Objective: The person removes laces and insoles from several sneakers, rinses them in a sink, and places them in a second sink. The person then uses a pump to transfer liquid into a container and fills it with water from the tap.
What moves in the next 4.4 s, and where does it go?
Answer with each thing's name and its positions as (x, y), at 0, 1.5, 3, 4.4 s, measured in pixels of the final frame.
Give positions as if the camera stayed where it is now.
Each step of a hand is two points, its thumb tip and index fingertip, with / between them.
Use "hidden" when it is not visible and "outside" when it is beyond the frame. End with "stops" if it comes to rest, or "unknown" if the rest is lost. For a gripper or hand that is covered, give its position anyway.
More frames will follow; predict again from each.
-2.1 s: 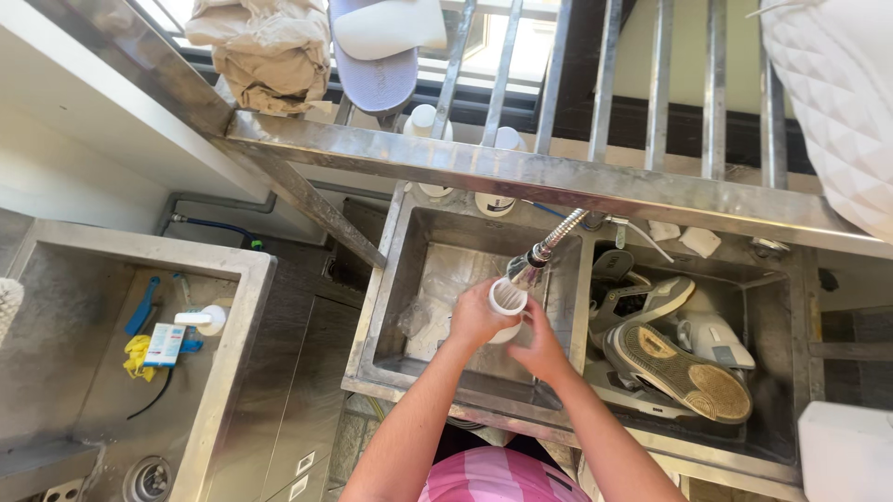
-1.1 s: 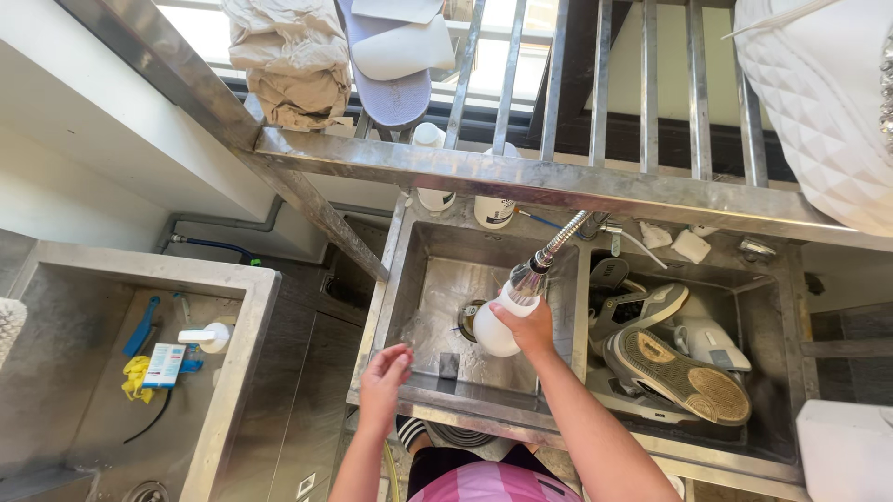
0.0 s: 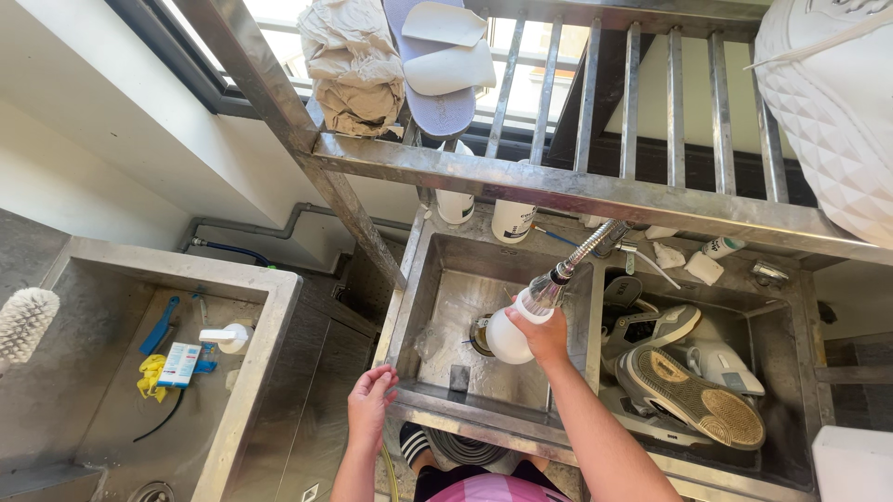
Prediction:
white plastic container: (516, 330) (516, 328) (520, 334) (496, 344)
left hand: (388, 369)/(391, 362) (382, 383)/(386, 376) (539, 369)/(492, 309) (518, 357)/(485, 315)
right hand: (508, 312)/(516, 300) (503, 316)/(514, 300) (506, 325)/(515, 305) (528, 289)/(527, 280)

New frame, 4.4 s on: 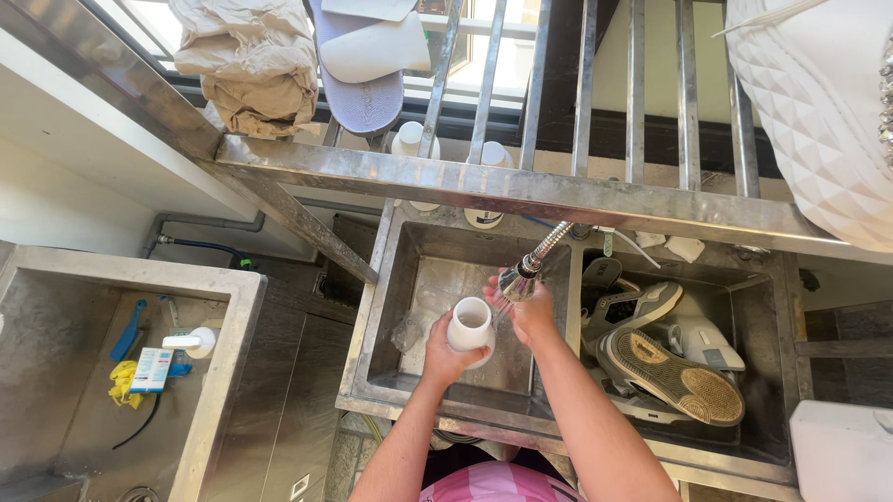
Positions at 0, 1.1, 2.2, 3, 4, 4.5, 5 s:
white plastic container: (470, 332) (502, 322) (498, 322) outside outside outside outside
left hand: (493, 345)/(458, 302) (523, 319)/(503, 293) (523, 324)/(495, 301) outside outside outside outside
right hand: (500, 274)/(500, 265) (506, 315)/(506, 288) (615, 225)/(617, 206) outside outside outside outside

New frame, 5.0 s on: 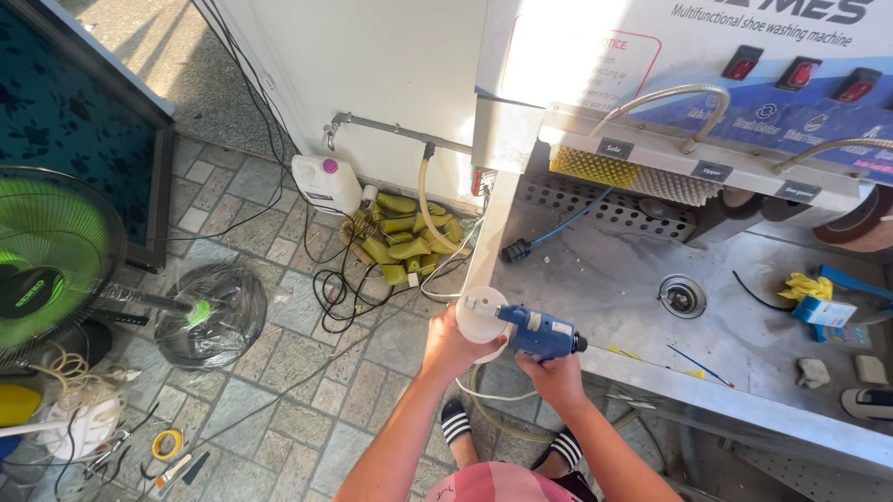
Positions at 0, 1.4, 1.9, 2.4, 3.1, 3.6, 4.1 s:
white plastic container: (483, 337) (488, 338) (490, 328) (490, 328) (495, 327) stops
blue spray gun with white lid: (530, 332) (532, 341) (532, 342) (534, 341) (540, 340) (548, 342) (549, 344)
left hand: (505, 340)/(485, 306) (511, 334)/(497, 298) (515, 328)/(495, 294) (521, 326)/(498, 294) (515, 333)/(508, 295) (526, 328)/(506, 291) (525, 330)/(501, 287)

